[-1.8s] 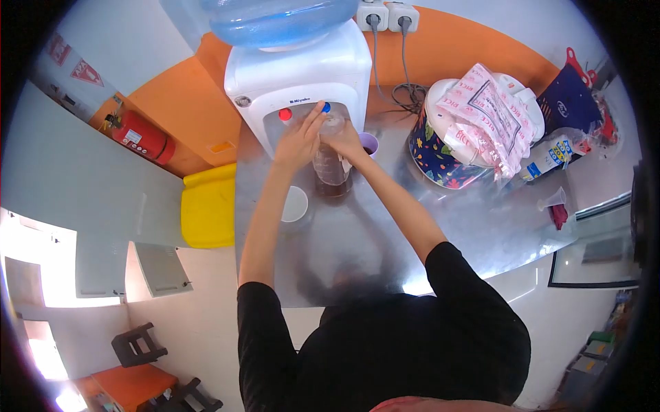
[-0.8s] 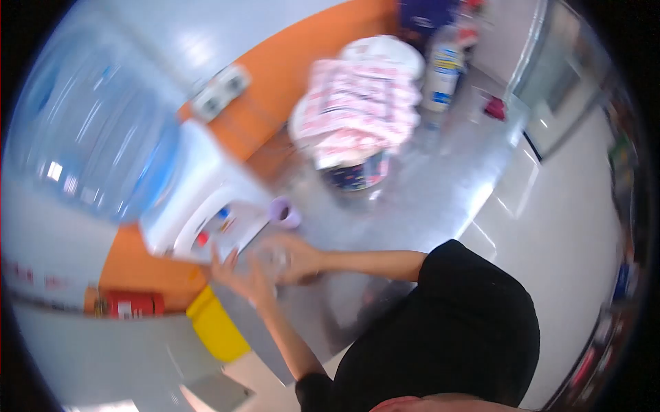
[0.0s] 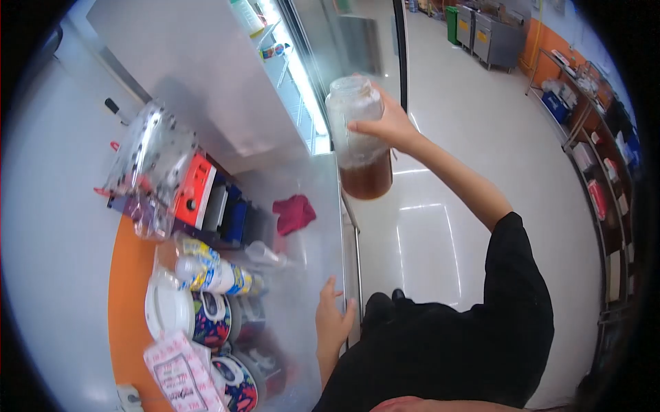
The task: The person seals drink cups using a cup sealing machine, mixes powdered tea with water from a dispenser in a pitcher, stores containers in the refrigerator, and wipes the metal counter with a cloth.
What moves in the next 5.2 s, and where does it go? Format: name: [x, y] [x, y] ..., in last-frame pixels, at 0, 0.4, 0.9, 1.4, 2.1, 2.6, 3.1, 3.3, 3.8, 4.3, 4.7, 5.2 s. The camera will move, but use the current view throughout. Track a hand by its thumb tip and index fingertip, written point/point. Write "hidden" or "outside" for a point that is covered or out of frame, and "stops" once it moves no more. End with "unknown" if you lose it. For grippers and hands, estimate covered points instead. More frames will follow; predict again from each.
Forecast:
clear plastic tea pitcher: [360, 139] [305, 8] outside [260, 5] [251, 15] outside [265, 2] [275, 0] [325, 67] [317, 164] [320, 163] [311, 165]
clear plastic measuring jigger: [266, 253] [266, 253] [266, 253] [266, 253] [266, 253] [266, 253] hidden hidden hidden [287, 207] [290, 208] [273, 200]
left hand: [349, 303]/[329, 280] [329, 220]/[311, 206] [320, 157]/[299, 156] [342, 136]/[318, 136] [348, 103]/[326, 102] [342, 99]/[321, 98] [349, 106]/[327, 106] [346, 102]/[325, 100] [278, 226]/[274, 248] [281, 195]/[266, 202] [284, 197]/[267, 202] [262, 179]/[242, 184]
right hand: [348, 130]/[356, 82] outside outside outside [248, 2]/[248, 1] outside outside outside [304, 48]/[294, 55] [291, 152]/[278, 172] [289, 159]/[284, 175] [288, 138]/[264, 154]

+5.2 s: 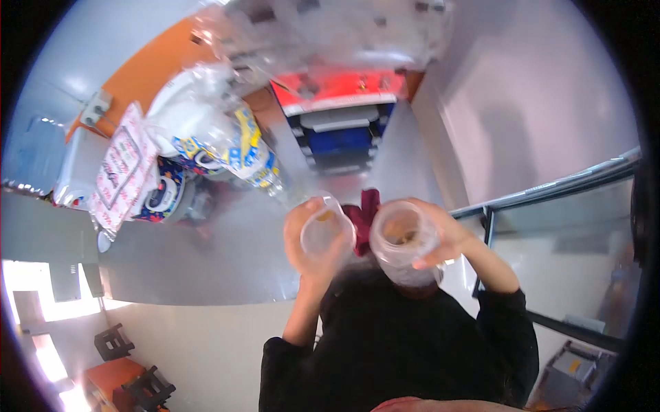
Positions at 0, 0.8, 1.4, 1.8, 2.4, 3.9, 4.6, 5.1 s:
clear plastic tea pitcher: [406, 247] [451, 211] [617, 227] [615, 172] [601, 114] hidden hidden hidden
clear plastic measuring jigger: [327, 233] hidden [439, 181] [405, 177] [367, 172] [217, 377] [169, 325] [213, 283]
maroon cloth: [362, 218] [362, 218] [362, 218] [362, 218] [362, 218] [290, 231] [311, 229] [423, 217]
glass refrigerator door: [562, 263] [562, 263] [562, 263] [562, 263] [599, 257] [532, 218] stops
right hand: [413, 267]/[390, 212] [500, 251]/[497, 175] unknown

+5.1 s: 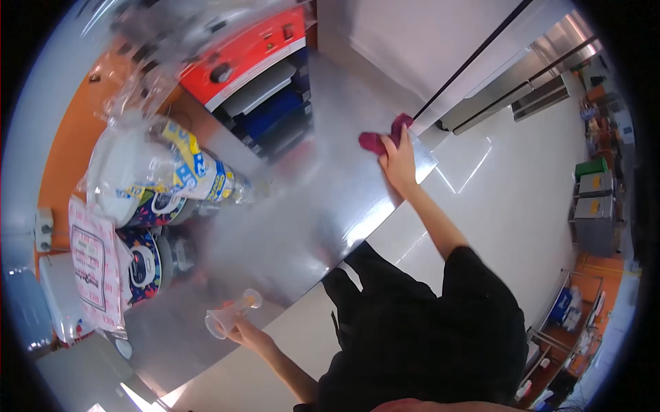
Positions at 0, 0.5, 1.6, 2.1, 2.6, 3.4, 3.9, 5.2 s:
clear plastic measuring jigger: [231, 314] [252, 221] [248, 175] stops
maroon cloth: [385, 137] [336, 98] [222, 287] [169, 364] [130, 357] [143, 314] [157, 358] [140, 323]
small white bowl: [124, 347] [124, 347] [124, 347] [124, 347] [124, 347] [124, 347] [121, 342] [108, 334]
left hand: [235, 314]/[215, 310] [263, 218]/[242, 213] [253, 317]/[239, 314] outside outside [160, 381]/[149, 376] [124, 347]/[125, 342] [143, 360]/[136, 355]
right hand: [385, 156]/[384, 139] [342, 121]/[341, 112] [213, 313]/[205, 311] [166, 376]/[154, 371] [128, 370]/[119, 360] [136, 337]/[128, 330] [149, 370]/[142, 365] [134, 343]/[127, 341]

